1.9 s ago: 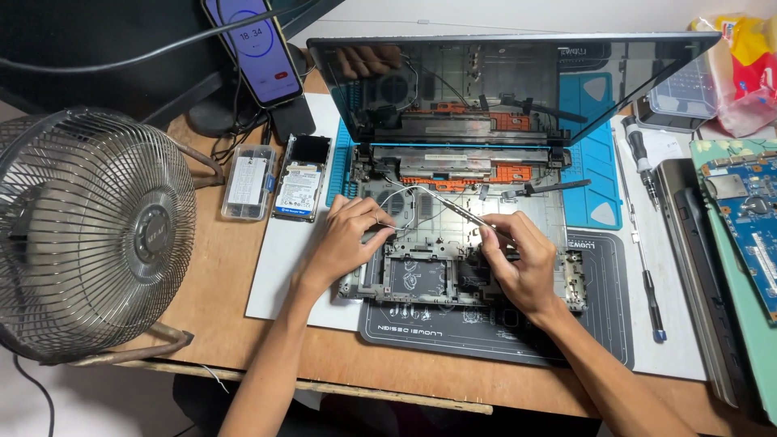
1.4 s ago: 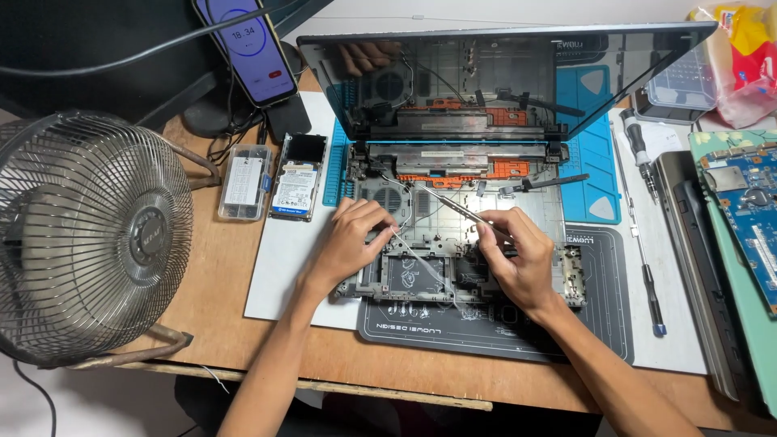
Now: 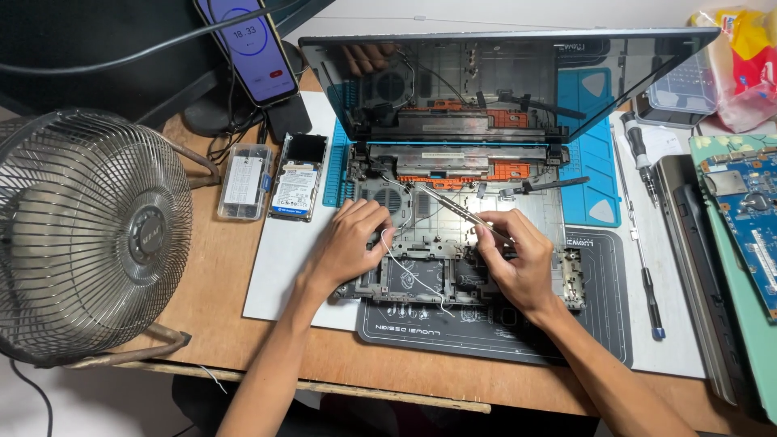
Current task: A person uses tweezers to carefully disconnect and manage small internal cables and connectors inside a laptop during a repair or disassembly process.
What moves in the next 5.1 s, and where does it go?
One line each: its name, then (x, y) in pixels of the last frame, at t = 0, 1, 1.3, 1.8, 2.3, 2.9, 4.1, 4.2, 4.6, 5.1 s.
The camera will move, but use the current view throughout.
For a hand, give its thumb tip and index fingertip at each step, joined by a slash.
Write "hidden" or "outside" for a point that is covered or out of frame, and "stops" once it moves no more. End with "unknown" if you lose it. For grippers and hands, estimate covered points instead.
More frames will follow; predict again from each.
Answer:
thin white antenna wire: (391, 254) (389, 253) (390, 255) (395, 254) (400, 254) (402, 253) (414, 252) (415, 252) (413, 247) (401, 251)
left hand: (392, 230)/(384, 236) (396, 226)/(394, 230) (396, 230)/(394, 232) (396, 230)/(395, 232) (395, 229)/(396, 233) (396, 226)/(398, 230) (400, 226)/(405, 227) (400, 226)/(404, 227) (396, 218)/(396, 220) (402, 229)/(398, 223)

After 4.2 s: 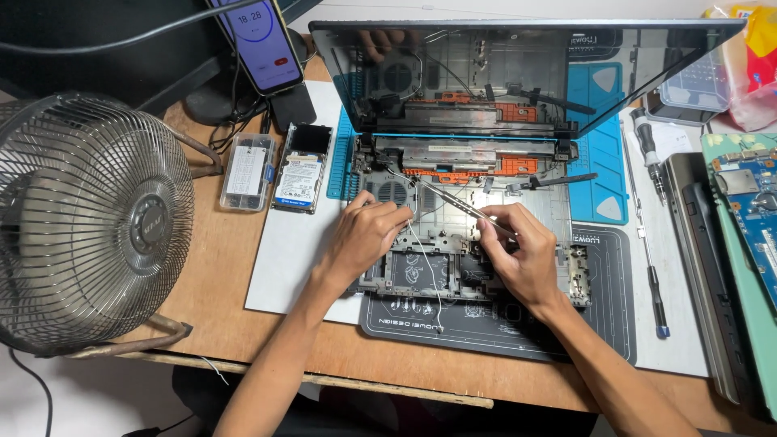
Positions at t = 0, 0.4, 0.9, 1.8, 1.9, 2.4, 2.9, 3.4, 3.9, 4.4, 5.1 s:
metal tweezers: (461, 205) (468, 204) (469, 205) (472, 205) (474, 203) (461, 214) (458, 224) (455, 222) stops
thin white antenna wire: (420, 246) (418, 241) (406, 245) (436, 234) (432, 235) (414, 241) (413, 240) (412, 239) (413, 240) (412, 238) (410, 232)
left hand: (406, 219)/(410, 221) (402, 211)/(402, 213) (408, 222)/(404, 216) (409, 210)/(421, 201) (410, 210)/(419, 204) (407, 209)/(401, 209) (404, 207)/(400, 209) (405, 207)/(401, 209) (410, 205)/(405, 211) (410, 196)/(408, 201) (389, 200)/(408, 194)
right hand: (480, 219)/(476, 215) (485, 216)/(482, 212) (484, 218)/(481, 214) (483, 219)/(482, 214) (485, 217)/(484, 213) (471, 226)/(469, 217) (467, 238)/(465, 227) (470, 237)/(466, 228) (471, 235)/(467, 227) stops

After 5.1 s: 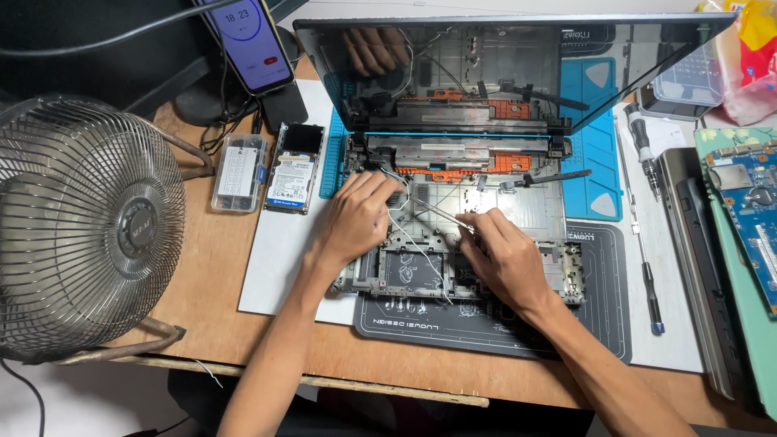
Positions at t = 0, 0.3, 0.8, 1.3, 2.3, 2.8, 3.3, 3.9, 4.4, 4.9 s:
metal tweezers: (450, 217) (446, 221) (446, 219) (449, 217) (449, 215) (458, 194) (448, 208) (447, 213) (446, 216) (440, 209)
thin white antenna wire: (403, 232) (380, 235) (386, 232) (385, 234) (385, 233) (386, 233) (385, 231) (384, 233) (386, 232) (392, 222)
left hand: (381, 201)/(401, 194) (380, 182)/(389, 177) (388, 187)/(401, 181) stops
right hand: (467, 232)/(461, 222) (462, 237)/(458, 226) (464, 234)/(457, 223) (466, 233)/(463, 222) (462, 229)/(455, 214) (479, 218)/(477, 210) (466, 225)/(461, 210) (463, 229)/(459, 218) (461, 231)/(458, 220) (467, 227)/(456, 217)

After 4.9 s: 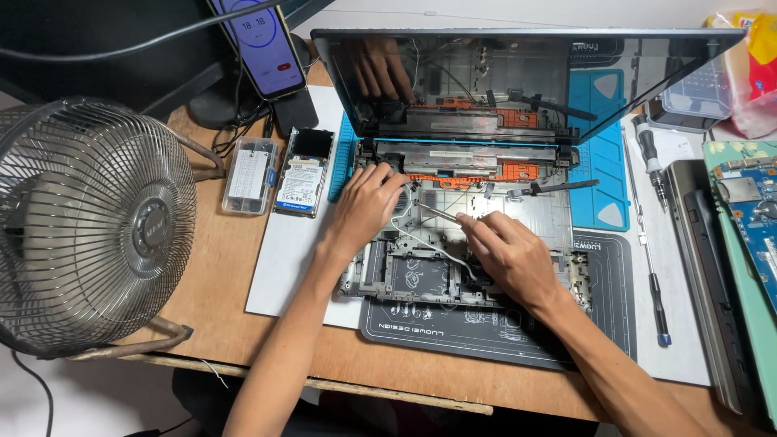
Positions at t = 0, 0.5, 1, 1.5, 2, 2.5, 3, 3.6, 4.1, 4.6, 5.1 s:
thin white antenna wire: (398, 228) (380, 236) (369, 251) (370, 248) (370, 247) stops
left hand: (399, 189)/(403, 186) (403, 190)/(402, 189) (384, 175)/(386, 177) (380, 169)/(381, 172) (377, 171)/(378, 176) (378, 169)/(379, 177) (385, 163)/(382, 171) (391, 173)/(386, 181) (385, 168)/(386, 171) (395, 176)/(390, 176) (387, 171)/(383, 175)

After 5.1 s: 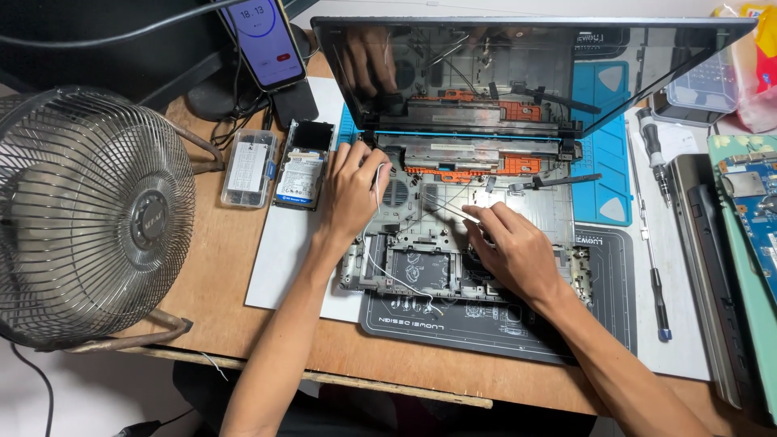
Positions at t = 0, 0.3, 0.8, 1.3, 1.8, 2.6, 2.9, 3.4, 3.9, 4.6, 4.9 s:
metal tweezers: (460, 212) (460, 213) (461, 213) (460, 214) (460, 212) (460, 213) (460, 214) (462, 213) (465, 176) (391, 171) (391, 179)
thin white antenna wire: (365, 238) (358, 232) (362, 233) (373, 232) (361, 232) (361, 231) (358, 231) (357, 232) (359, 229) (360, 221) (365, 224)
left hand: (388, 164)/(384, 168) (360, 150)/(361, 158) (377, 161)/(371, 166) (379, 160)/(385, 164) (372, 153)/(386, 151) (369, 151)/(380, 156) (368, 150)/(383, 145) (363, 148)/(373, 163) (364, 169)/(372, 168) (360, 172)/(375, 183) (363, 169)/(377, 173)
right hand: (469, 226)/(467, 214) (468, 225)/(466, 214) (469, 226)/(466, 215) (468, 226)/(467, 215) (469, 226)/(466, 215) (468, 226)/(466, 215) (468, 226)/(466, 215) (469, 226)/(467, 216) (473, 196)/(476, 185) (393, 187)/(388, 176) (392, 197)/(389, 195)

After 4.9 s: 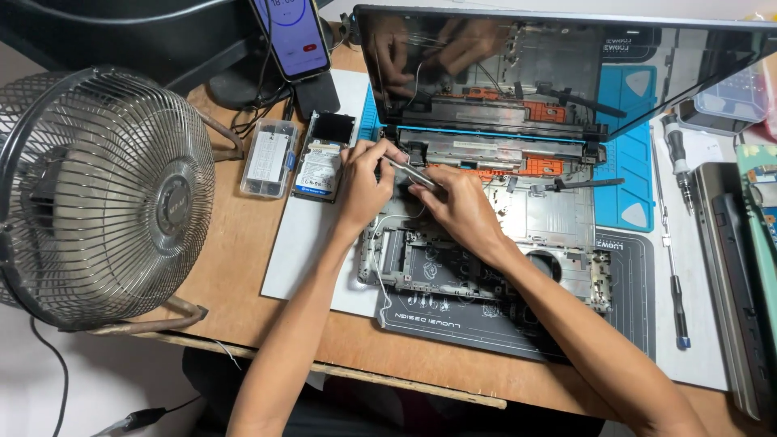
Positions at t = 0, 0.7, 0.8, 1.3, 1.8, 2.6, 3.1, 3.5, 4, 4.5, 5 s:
metal tweezers: (413, 174) (401, 190) (402, 190) (412, 184) (424, 159) (438, 157) (434, 164) (430, 173) (444, 169) (437, 182) (427, 188)
thin white antenna wire: (385, 218) (385, 219) (386, 219) (400, 223) (407, 209) (411, 198) (416, 197) (419, 198) (413, 204) (415, 220) (409, 222)
left hand: (384, 163)/(399, 168) (422, 170)/(413, 155) (423, 172)/(413, 155) (396, 133)/(398, 135) (379, 142)/(392, 146) (390, 144)/(403, 157) (389, 144)/(407, 155) (386, 144)/(399, 160) stops
right hand: (413, 192)/(410, 189) (422, 201)/(417, 200) (421, 202)/(418, 200) (433, 197)/(430, 187) (439, 186)/(428, 166) (441, 179)/(431, 136) (436, 183)/(422, 135) (432, 186)/(410, 148) (425, 169)/(420, 153) (425, 178)/(418, 163) (420, 180)/(414, 169)

